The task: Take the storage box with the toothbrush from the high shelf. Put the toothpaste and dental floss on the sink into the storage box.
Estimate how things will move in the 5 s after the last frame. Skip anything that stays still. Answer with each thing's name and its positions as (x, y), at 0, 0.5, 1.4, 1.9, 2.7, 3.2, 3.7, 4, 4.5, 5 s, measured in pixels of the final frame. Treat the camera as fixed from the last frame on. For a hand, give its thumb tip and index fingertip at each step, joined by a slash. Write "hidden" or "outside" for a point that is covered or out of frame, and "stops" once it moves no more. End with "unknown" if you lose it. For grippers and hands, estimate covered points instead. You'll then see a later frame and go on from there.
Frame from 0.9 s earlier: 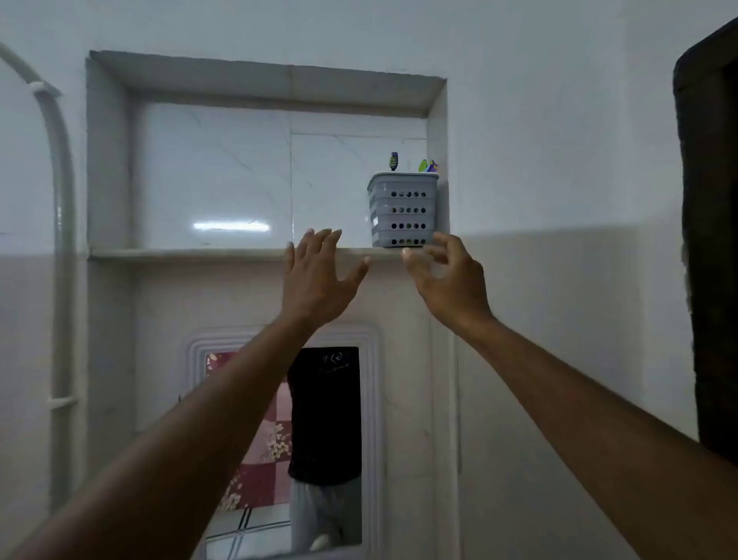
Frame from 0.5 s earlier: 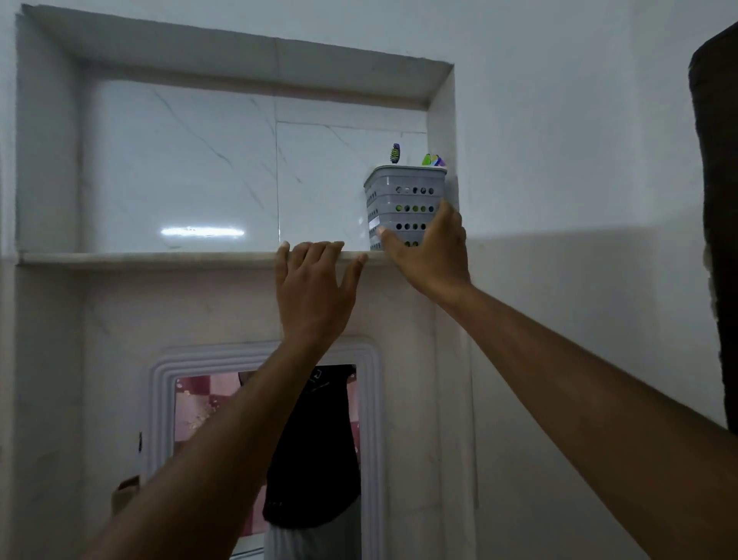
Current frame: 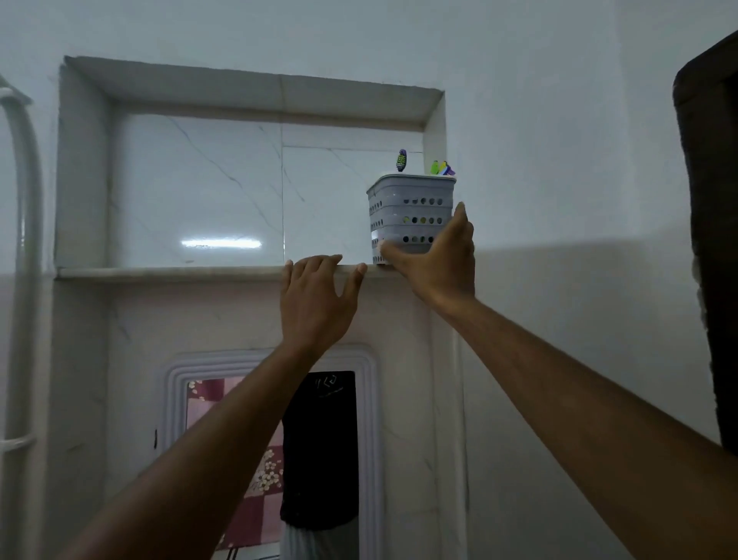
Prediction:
grey perforated toothbrush storage box: (412, 218) (461, 324) outside outside outside outside outside outside outside outside
left hand: (360, 266)/(339, 256) (383, 344)/(353, 311) outside outside outside outside outside outside outside outside
right hand: (380, 244)/(457, 204) (418, 342)/(487, 286) outside outside outside outside outside outside outside outside

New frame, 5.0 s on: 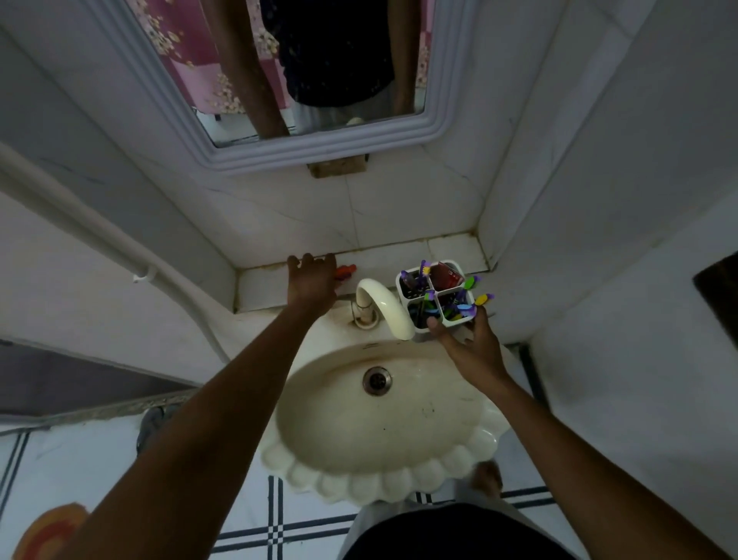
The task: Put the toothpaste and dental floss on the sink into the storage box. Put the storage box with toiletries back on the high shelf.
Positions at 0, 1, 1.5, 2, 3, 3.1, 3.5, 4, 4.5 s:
grey perforated toothbrush storage box: (435, 299) (445, 308) (448, 310) (441, 304) hidden hidden hidden hidden hidden
red and purple toothpaste tube with white cap: (445, 276) (457, 281) (462, 282) (456, 281) hidden hidden hidden hidden hidden
orange-red toothpaste tube with red cap: (334, 274) (452, 321) (446, 315) (431, 307) hidden hidden hidden hidden hidden
left hand: (334, 280)/(327, 261) (434, 290)/(435, 275) (423, 292)/(419, 285) (405, 281)/(397, 269) unknown
right hand: (430, 320)/(454, 298) (448, 315)/(456, 297) (453, 316)/(461, 300) (413, 336)/(471, 296) unknown

